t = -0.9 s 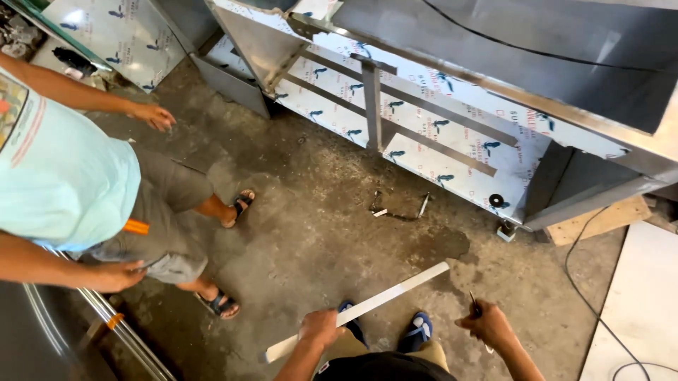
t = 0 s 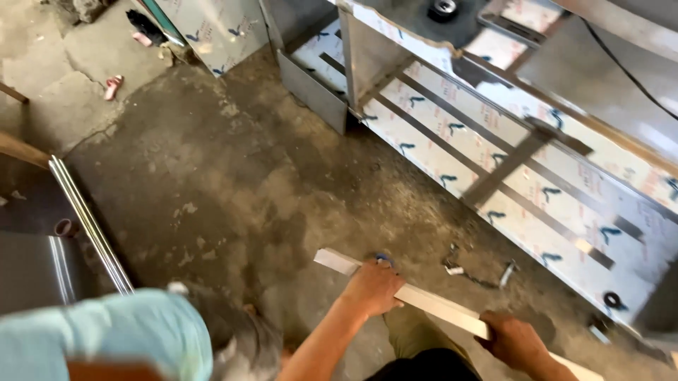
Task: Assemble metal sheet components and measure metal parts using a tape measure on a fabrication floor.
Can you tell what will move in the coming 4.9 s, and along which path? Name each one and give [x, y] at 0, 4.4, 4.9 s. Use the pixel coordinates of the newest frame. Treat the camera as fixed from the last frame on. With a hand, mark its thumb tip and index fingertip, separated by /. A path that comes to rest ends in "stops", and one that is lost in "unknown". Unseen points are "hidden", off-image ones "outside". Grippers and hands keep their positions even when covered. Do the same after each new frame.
right hand: [477, 336]/[481, 324] [340, 79]/[343, 88] [272, 123]/[272, 127]

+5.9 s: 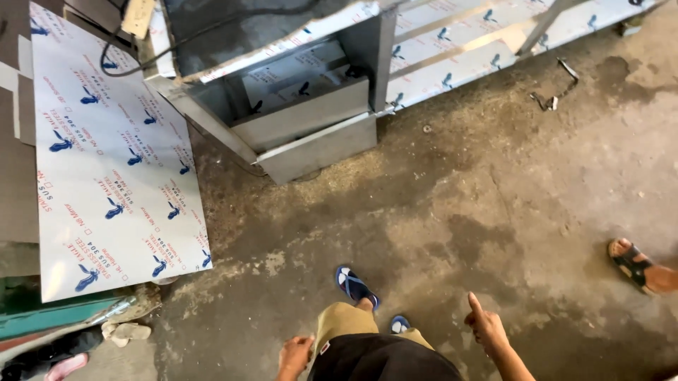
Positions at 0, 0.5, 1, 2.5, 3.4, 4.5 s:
metal scriber with loop handle: [442, 289] [440, 312] [438, 335] outside outside outside
left hand: [314, 336]/[310, 342] outside [276, 338]/[275, 340] [231, 38]/[217, 19] unknown
right hand: [472, 297]/[468, 325] outside [434, 331]/[429, 334] outside [249, 13]/outside [236, 18]/[251, 2]

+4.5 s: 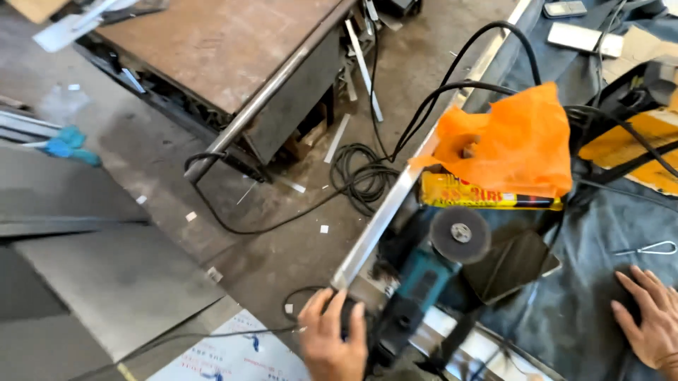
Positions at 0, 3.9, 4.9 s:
left hand: [356, 303]/[339, 293] [66, 114]/[70, 110] [130, 25]/[135, 34]
right hand: [610, 301]/[619, 272] outside [95, 9]/[123, 12]

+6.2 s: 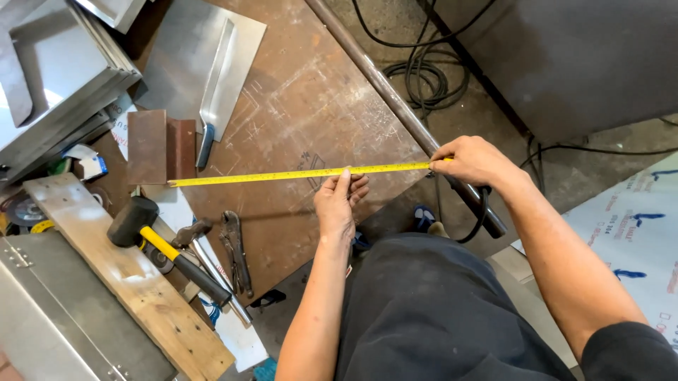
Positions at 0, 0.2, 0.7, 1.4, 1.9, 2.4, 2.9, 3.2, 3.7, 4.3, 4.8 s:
yellow tape measure: [445, 163] [443, 162] [450, 160] [387, 173] [384, 172] [390, 172] [396, 173] [399, 173] stops
left hand: [345, 173]/[352, 174] [343, 174]/[351, 175] [332, 179]/[338, 176] [342, 184]/[349, 182] [347, 181]/[355, 178] [356, 180]/[362, 178] [361, 182]/[367, 180] [363, 182]/[370, 181] [363, 181]/[369, 181] [365, 180]/[371, 180] [370, 182]/[376, 184]
right hand: [435, 167]/[434, 163] [432, 166]/[432, 162] [440, 165]/[441, 160] [372, 178]/[376, 173] [363, 179]/[377, 174] [367, 179]/[385, 174] [374, 180]/[390, 175] [379, 180]/[391, 174] [381, 182]/[391, 173] [388, 184]/[392, 173] [379, 182]/[392, 176]

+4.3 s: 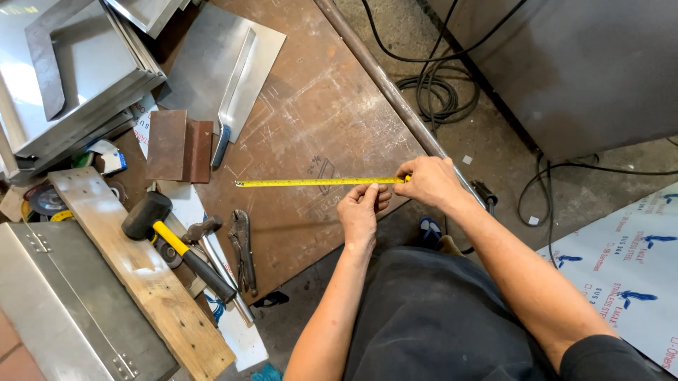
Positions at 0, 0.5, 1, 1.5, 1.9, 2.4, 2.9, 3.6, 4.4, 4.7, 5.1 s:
yellow tape measure: [408, 179] [409, 180] [408, 186] [399, 193] [379, 202] [352, 224] [367, 222] [489, 205] [460, 247] [450, 262] [447, 274]
left hand: [373, 184]/[379, 185] [378, 187]/[384, 189] [386, 188]/[392, 189] [381, 194]/[386, 198] [361, 204]/[366, 207] [335, 226]/[340, 229] [348, 222]/[354, 224] [439, 242]/[436, 245] [362, 254]/[367, 250] [351, 263]/[356, 260] [359, 271]/[366, 270]
right hand: [396, 189]/[400, 179] [387, 187]/[400, 182] [395, 188]/[409, 185] [391, 195]/[403, 190] [370, 205]/[384, 199] [341, 229]/[355, 222] [355, 225]/[365, 218] [475, 210]/[480, 204] [445, 251]/[457, 243] [435, 268]/[446, 257] [429, 285]/[438, 272]

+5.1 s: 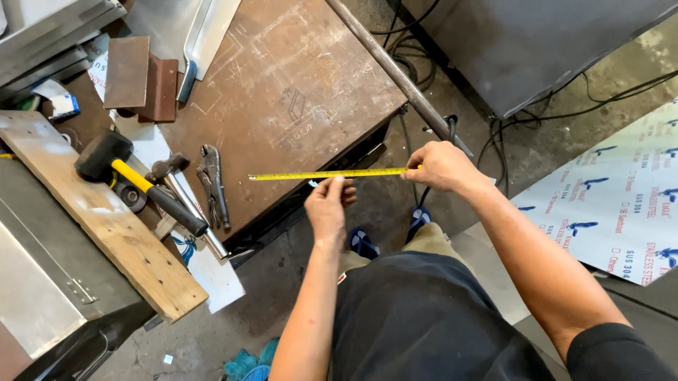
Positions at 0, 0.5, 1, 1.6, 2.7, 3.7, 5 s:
yellow tape measure: [420, 168] [404, 178] [423, 173] [424, 176] [455, 170] [501, 157] [519, 115]
left hand: [337, 177]/[344, 179] [376, 186]/[382, 186] [368, 183]/[374, 184] [366, 182]/[372, 185] [353, 181]/[358, 182] [332, 165]/[335, 167] [358, 152]/[362, 155]
right hand: [405, 178]/[412, 171] [392, 188]/[399, 179] [408, 185]/[415, 175] [412, 184]/[416, 177] [443, 182]/[446, 170] [484, 168]/[485, 158] [506, 127]/[503, 120]

